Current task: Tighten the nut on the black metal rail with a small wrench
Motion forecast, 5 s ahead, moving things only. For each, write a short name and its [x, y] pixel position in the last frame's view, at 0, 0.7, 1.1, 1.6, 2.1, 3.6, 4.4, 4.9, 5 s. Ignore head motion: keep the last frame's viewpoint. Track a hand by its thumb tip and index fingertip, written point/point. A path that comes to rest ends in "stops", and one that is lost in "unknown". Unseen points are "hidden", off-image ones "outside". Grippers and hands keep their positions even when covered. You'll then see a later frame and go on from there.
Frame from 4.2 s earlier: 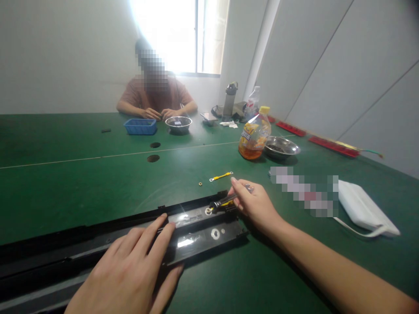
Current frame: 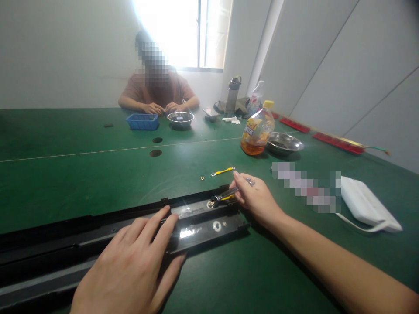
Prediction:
right hand: [232, 171]/[232, 189] [235, 170]/[234, 190] [234, 169]/[233, 188] [233, 170]/[233, 188] [230, 173]/[230, 190] [232, 171]/[231, 189] [232, 172]/[232, 190] [229, 186]/[232, 194] [229, 191]/[230, 199]

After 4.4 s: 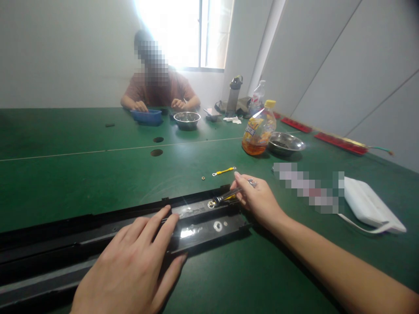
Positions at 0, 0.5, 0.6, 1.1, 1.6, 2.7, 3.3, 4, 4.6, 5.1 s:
right hand: [233, 172]/[233, 190] [230, 186]/[233, 194] [230, 191]/[231, 199] [230, 198]/[225, 199] [231, 200]/[225, 199] [232, 197]/[227, 196] [231, 196]/[227, 197] stops

